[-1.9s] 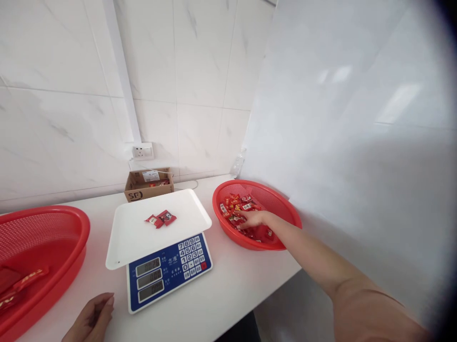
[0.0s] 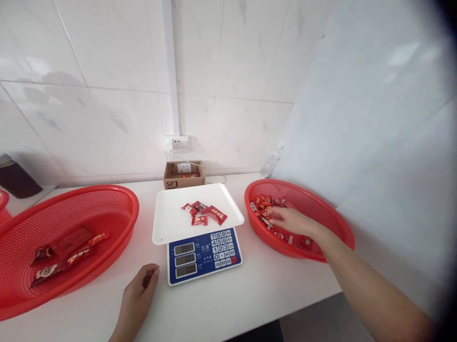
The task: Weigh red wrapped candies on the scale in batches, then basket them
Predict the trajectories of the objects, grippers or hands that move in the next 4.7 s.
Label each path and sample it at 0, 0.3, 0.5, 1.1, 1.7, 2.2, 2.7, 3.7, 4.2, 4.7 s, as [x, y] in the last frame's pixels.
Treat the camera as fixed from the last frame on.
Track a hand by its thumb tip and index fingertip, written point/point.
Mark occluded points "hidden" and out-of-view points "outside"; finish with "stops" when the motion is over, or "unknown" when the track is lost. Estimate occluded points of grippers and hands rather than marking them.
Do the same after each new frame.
red packet with round white logo: hidden [285, 233] [283, 230] [275, 235] [213, 276] [188, 237] [180, 221] stops
small orange-red candy: hidden hidden hidden hidden [211, 307] [211, 309] [211, 306] [212, 310] [213, 317] [215, 317]
left hand: [159, 271]/[158, 271] [160, 271]/[158, 271] [159, 271]/[158, 271] [162, 280]/[161, 274] [203, 268]/[200, 256] [181, 239]/[178, 231] [184, 254]/[187, 248] [215, 317]/[214, 313] [214, 320]/[213, 327] [214, 323]/[219, 315]
right hand: [272, 222]/[267, 216] [295, 251]/[279, 241] [291, 239]/[279, 230] [275, 245]/[272, 227] [228, 282]/[222, 268] [216, 309]/[207, 290] [214, 323]/[204, 302] [215, 310]/[224, 325] [213, 321]/[219, 330] [216, 318]/[221, 325]

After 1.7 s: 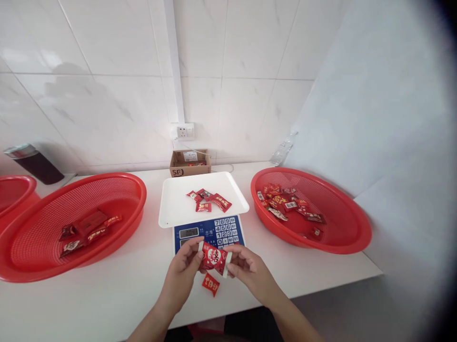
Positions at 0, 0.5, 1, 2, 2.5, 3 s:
red packet with round white logo: [214, 257] [190, 221] [183, 206] stops
left hand: [203, 249]/[202, 238] [182, 222]/[181, 215] [186, 236]/[189, 230] [214, 292]/[214, 289] [213, 295]/[213, 301] [213, 297]/[218, 291]
right hand: [227, 263]/[223, 250] [217, 286]/[209, 269] [215, 297]/[206, 279] [214, 287]/[223, 299] [212, 296]/[218, 304] [215, 293]/[220, 300]

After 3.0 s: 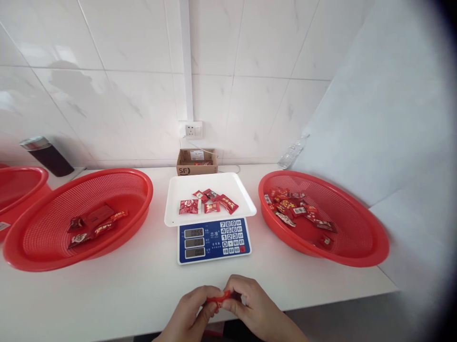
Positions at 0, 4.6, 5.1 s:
red plastic basket: [18, 192] hidden [115, 202]
right hand: [220, 299]/[224, 306] [287, 232]/[286, 223] [287, 234]/[285, 223]

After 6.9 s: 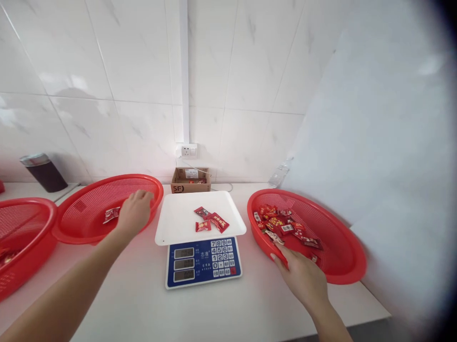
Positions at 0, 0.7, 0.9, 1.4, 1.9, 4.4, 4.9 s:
red candy with dark picture: [203, 213] [203, 213] [203, 213] [204, 213] [176, 196] hidden hidden
red and gold square candy: [203, 226] [205, 224] [184, 209] hidden hidden hidden hidden
left hand: [151, 202]/[156, 201] [202, 226]/[204, 227] [180, 213]/[183, 213] [191, 215]/[201, 208] [171, 200]/[178, 197] unknown
right hand: [278, 253]/[276, 242] [278, 253]/[276, 241] [278, 254]/[276, 243] [278, 253]/[275, 242] [278, 254]/[276, 244] [281, 235]/[275, 225] [284, 232]/[282, 228]

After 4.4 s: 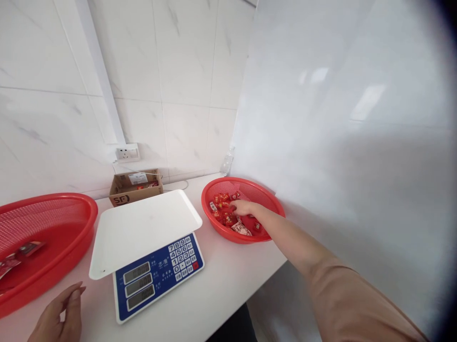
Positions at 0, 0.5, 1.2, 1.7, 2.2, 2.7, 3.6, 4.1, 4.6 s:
large red packet with yellow lettering: hidden [232, 206] [139, 236] stops
tiny red candy: hidden hidden [156, 209] [164, 224] stops
red candy with white label: hidden hidden [180, 233] [178, 223] stops
white patterned candy: hidden hidden hidden hidden hidden hidden [226, 199] [169, 208] [167, 210]
red candy with white label: hidden hidden hidden hidden hidden hidden hidden [180, 224] [168, 227]
right hand: [232, 218]/[227, 210] [234, 214]/[232, 211] [156, 214]/[158, 220] [163, 201]/[163, 194] [210, 202]/[208, 194] [245, 239]/[233, 235] [226, 208]/[227, 207] [164, 220]/[168, 217] [153, 201]/[163, 205]

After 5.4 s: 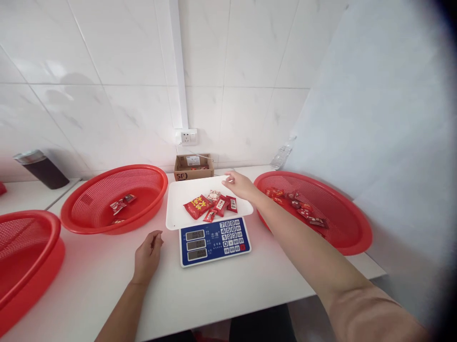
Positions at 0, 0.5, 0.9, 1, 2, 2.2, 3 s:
small red candy with pale label: [210, 216] [210, 216] [210, 216] [210, 216] [220, 216] [254, 208] hidden
right hand: [223, 183]/[224, 175] [284, 230]/[284, 220] [282, 229]/[279, 222] [281, 228]/[278, 220] [226, 213]/[224, 216] [262, 207]/[261, 208] unknown

